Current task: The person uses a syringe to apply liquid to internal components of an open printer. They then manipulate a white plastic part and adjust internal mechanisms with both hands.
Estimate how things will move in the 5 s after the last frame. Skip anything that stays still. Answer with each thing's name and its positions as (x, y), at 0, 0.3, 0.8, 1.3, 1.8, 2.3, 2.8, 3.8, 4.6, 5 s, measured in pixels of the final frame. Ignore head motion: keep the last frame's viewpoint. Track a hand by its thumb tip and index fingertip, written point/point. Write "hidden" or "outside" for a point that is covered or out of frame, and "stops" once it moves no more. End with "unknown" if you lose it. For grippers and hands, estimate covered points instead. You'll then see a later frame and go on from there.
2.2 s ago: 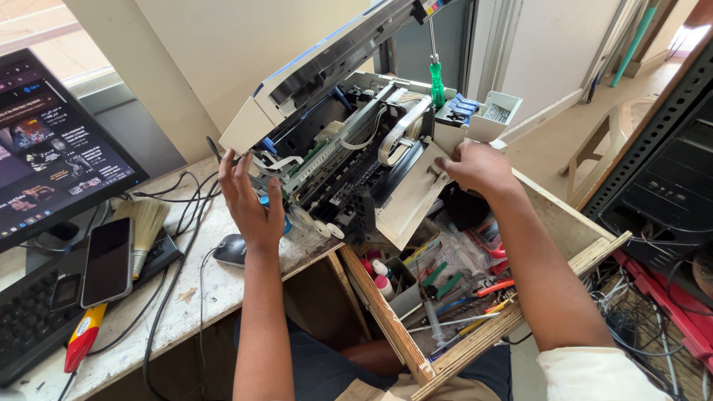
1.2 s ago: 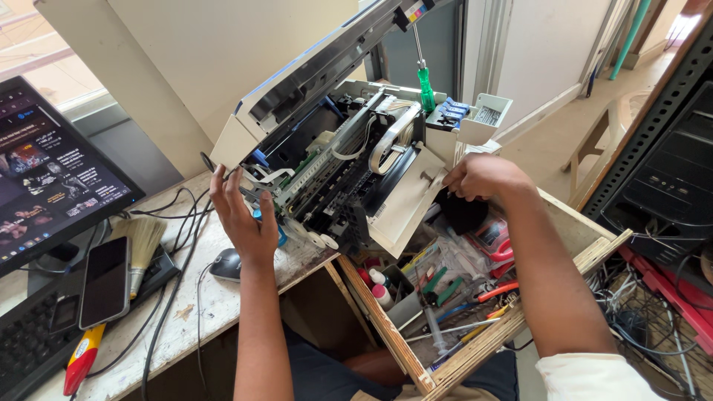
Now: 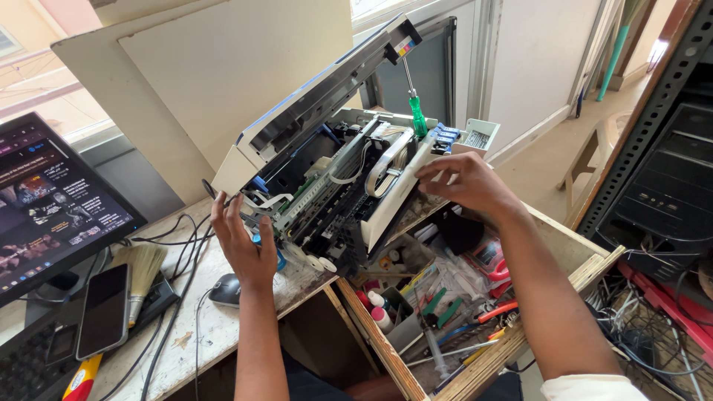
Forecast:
white plastic printer front panel: (397, 192) (387, 189) (387, 188) (391, 192) (390, 186) (395, 188) (390, 186) (398, 194) (413, 214) (405, 219)
right hand: (422, 190)/(417, 174) (415, 199)/(404, 171) (418, 198)/(406, 178) (420, 194)/(409, 173) (420, 199)/(407, 177) (420, 193)/(407, 170) (421, 197)/(409, 176) (419, 190)/(417, 177) (445, 217)/(443, 198) (436, 213)/(446, 203)

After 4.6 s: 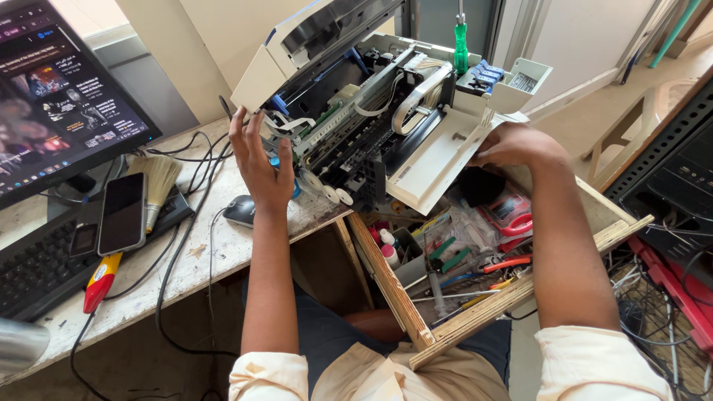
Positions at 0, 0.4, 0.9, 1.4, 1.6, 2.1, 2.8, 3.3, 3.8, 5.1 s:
white plastic printer front panel: (439, 158) (430, 162) (428, 165) (427, 164) (427, 164) (427, 165) (428, 164) stops
right hand: (473, 165)/(473, 145) (464, 159)/(475, 151) (452, 137)/(458, 130) (451, 138)/(458, 128) (451, 138)/(457, 127) (451, 138)/(457, 127) (453, 137)/(459, 129) (456, 148)/(460, 142) (455, 157)/(460, 150) (485, 187)/(476, 185)

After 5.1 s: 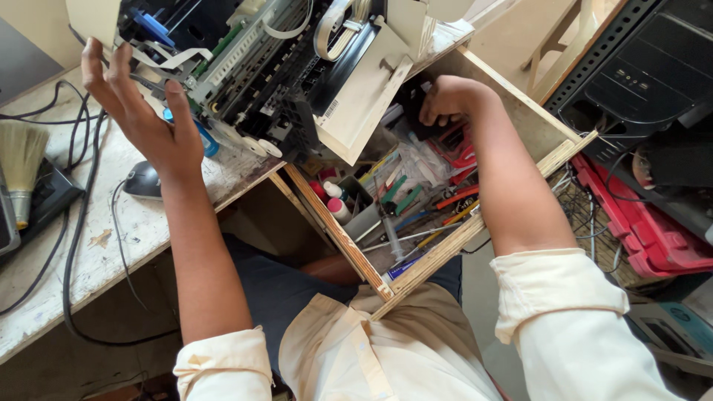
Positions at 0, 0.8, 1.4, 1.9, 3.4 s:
left hand: (171, 83)/(130, 46) (164, 86)/(127, 55) (166, 86)/(130, 53) (173, 95)/(131, 58) (187, 99)/(169, 83)
right hand: (431, 122)/(422, 121) (394, 129)/(392, 119) (389, 149)/(386, 135) (378, 141)/(370, 119) (434, 181)/(429, 177)

